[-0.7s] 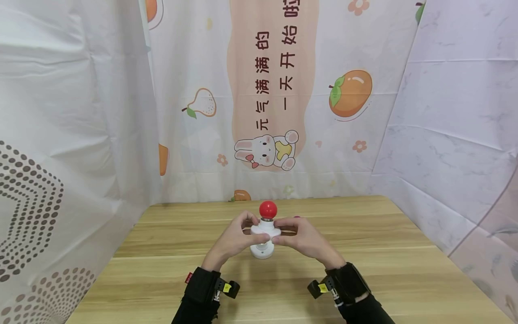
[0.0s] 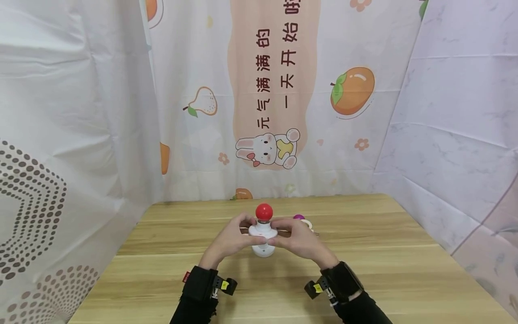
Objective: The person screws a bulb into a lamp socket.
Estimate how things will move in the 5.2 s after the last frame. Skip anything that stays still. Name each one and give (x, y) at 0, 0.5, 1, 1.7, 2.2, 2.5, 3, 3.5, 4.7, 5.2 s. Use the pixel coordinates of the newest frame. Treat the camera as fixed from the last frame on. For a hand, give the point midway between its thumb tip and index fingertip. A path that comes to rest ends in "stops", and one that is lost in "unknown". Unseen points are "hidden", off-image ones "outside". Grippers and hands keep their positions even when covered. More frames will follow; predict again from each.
red bulb in white socket: (263, 223) (250, 228) (234, 231) (227, 242) (225, 246) (226, 247) (226, 249) (225, 248) (221, 246) (220, 248)
left hand: (265, 234) (254, 236) (243, 239) (235, 252) (232, 259) (230, 259) (230, 259) (230, 256) (227, 253) (224, 238)
right hand: (270, 237) (256, 239) (242, 245) (239, 257) (236, 262) (237, 264) (239, 263) (246, 246) (266, 254) (269, 257)

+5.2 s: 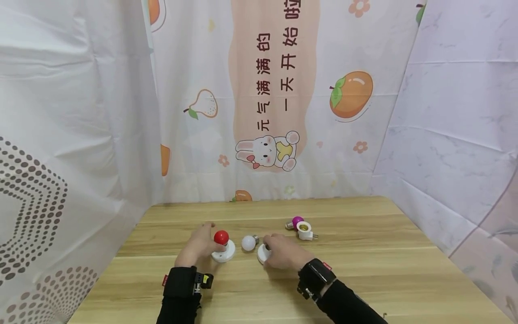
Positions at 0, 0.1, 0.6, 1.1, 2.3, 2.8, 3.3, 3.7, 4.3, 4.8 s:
round white lamp socket: (264, 253) (264, 254) (264, 248) (264, 232) (243, 218) (229, 211) (229, 212) (230, 212) (232, 212) (238, 215)
white light bulb: (248, 242) (248, 242) (248, 242) (248, 242) (248, 242) (248, 242) hidden hidden hidden (270, 226)
left hand: (224, 239) (224, 235) (245, 227) (269, 230) (254, 216) (237, 208) (236, 208) (237, 208) (240, 209) (247, 211)
right hand: (269, 259) (269, 260) (265, 248) (269, 228) (267, 220) (254, 235) (248, 251) (255, 249) (262, 245) (270, 230)

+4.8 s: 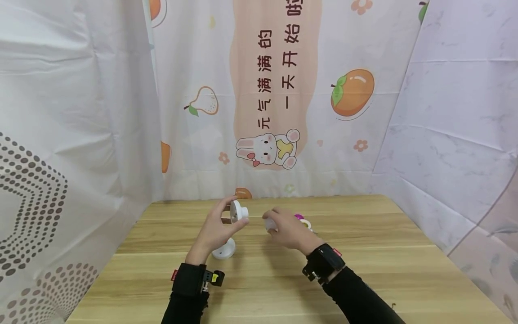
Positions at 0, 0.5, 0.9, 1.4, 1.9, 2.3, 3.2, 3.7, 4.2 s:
round white lamp socket: (239, 212) (246, 214) (254, 215) (258, 216) (262, 218) stops
white light bulb: (270, 224) (281, 217) (283, 213) (283, 214) (281, 215) (280, 216) (281, 220) stops
left hand: (247, 209) (253, 212) (261, 214) (266, 217) (269, 217) (269, 218) stops
right hand: (270, 227) (283, 218) stops

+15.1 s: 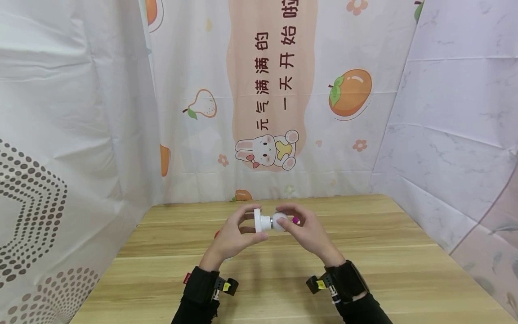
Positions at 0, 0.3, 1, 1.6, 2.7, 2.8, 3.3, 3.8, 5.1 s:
white light bulb: (279, 221) (279, 220) (279, 220) (280, 220) (280, 223) (280, 223) (281, 222) (280, 221) (274, 209)
right hand: (281, 217) (280, 225) (280, 224) (280, 222) (281, 221) (281, 221) (283, 219) (282, 219) (275, 227)

